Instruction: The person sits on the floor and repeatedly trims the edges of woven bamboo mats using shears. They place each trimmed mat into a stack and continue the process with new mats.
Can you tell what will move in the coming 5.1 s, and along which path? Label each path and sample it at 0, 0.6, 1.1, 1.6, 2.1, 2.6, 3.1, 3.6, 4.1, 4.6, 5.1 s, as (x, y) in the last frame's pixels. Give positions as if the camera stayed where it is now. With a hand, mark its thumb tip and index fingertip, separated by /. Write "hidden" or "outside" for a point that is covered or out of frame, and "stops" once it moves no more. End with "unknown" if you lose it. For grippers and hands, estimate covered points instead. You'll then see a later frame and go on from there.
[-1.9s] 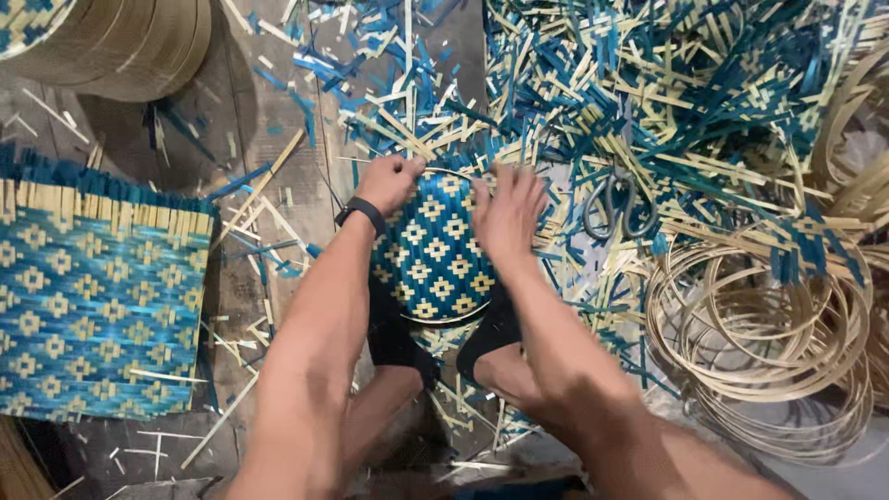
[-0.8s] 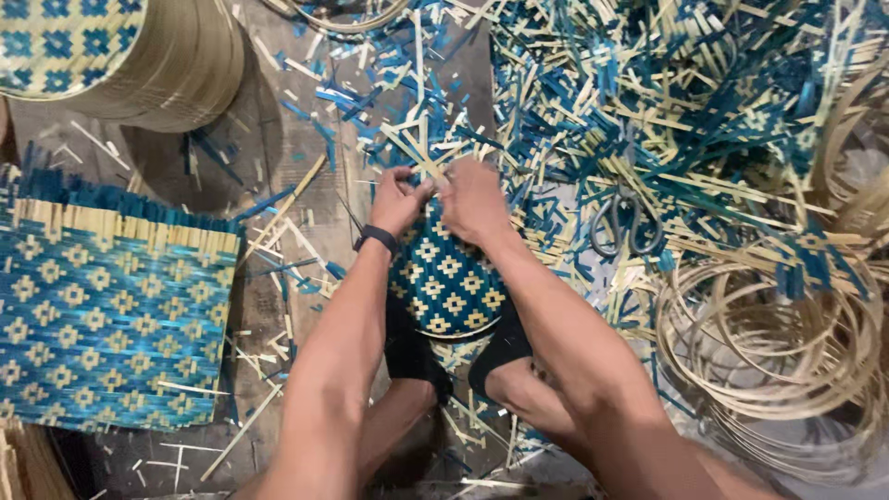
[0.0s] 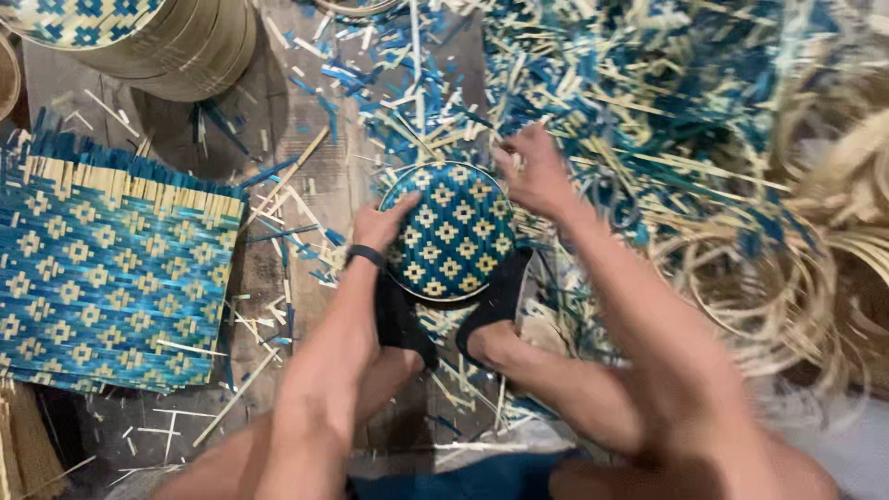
round woven bamboo mat in hoop on wooden disc: (446, 231) (425, 250) (413, 254) (418, 242) (424, 246) (432, 251) (432, 253) (435, 255) (435, 264) (427, 264) (427, 262)
large metal shears: (614, 187) (604, 183) (595, 212) (580, 279) (507, 246) (517, 244) (517, 218) (516, 222) (490, 211) (479, 211) (487, 217)
left hand: (409, 192)/(390, 215) (393, 298)/(398, 278) (446, 245)/(375, 227) (451, 277)/(408, 212) (468, 270)/(427, 216) (465, 281)/(441, 222) (455, 301)/(459, 236) (474, 255)/(426, 221) (468, 281)/(439, 227) (452, 293)/(447, 230) (446, 287)/(421, 222)
right hand: (497, 161)/(506, 151) (590, 237)/(607, 227) (582, 251)/(595, 239) (562, 297)/(572, 296) (514, 258)/(534, 252) (525, 240)/(540, 224) (536, 233)/(537, 211) (535, 221)/(537, 211) (530, 220)/(532, 208) (512, 219)/(516, 207) (516, 228)/(521, 217)

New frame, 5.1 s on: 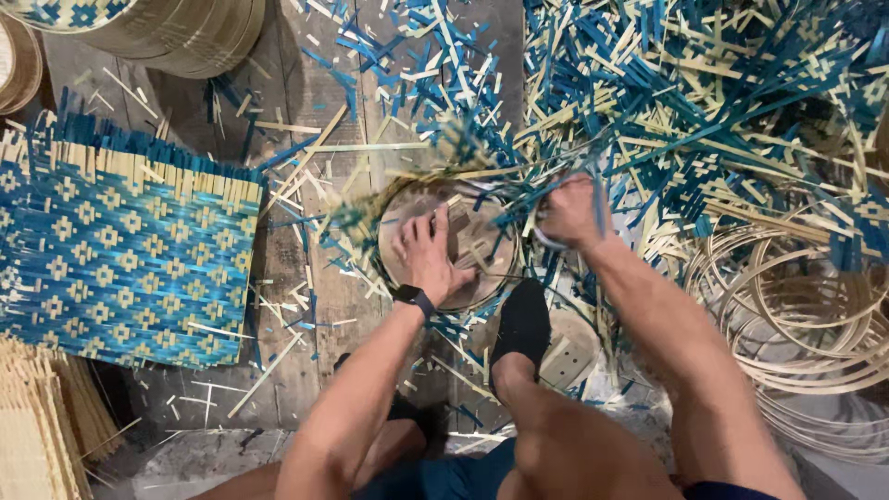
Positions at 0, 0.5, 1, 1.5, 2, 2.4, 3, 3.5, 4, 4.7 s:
round woven bamboo mat in hoop on wooden disc: (449, 246) (444, 249) (436, 242) (441, 244) (449, 248) (443, 250) (444, 244) (452, 245) (454, 248) (460, 260)
large metal shears: (520, 192) (531, 198) (538, 195) (531, 211) (503, 187) (504, 194) (497, 185) (637, 162) (703, 153) (612, 175)
pile of blue and cream bamboo offcuts: (694, 104) (694, 104) (694, 104) (694, 104) (694, 104) (694, 104) (694, 104) (752, 113) (725, 88) (731, 101)
left hand: (469, 272)/(444, 202) (450, 289)/(462, 219) (485, 243)/(415, 200) (489, 258)/(449, 199) (480, 281)/(473, 211) (467, 288)/(480, 218) (458, 287)/(493, 236) (472, 275)/(495, 238) (466, 223)/(441, 185) (483, 194)/(474, 190)
right hand: (551, 209)/(558, 197) (546, 213)/(561, 194) (558, 208)/(564, 205) (553, 208)/(557, 198) (546, 197)/(553, 182) (532, 218)/(536, 197) (530, 205)/(535, 174) (618, 200)/(627, 210) (682, 170)/(707, 170) (518, 251)/(525, 251)

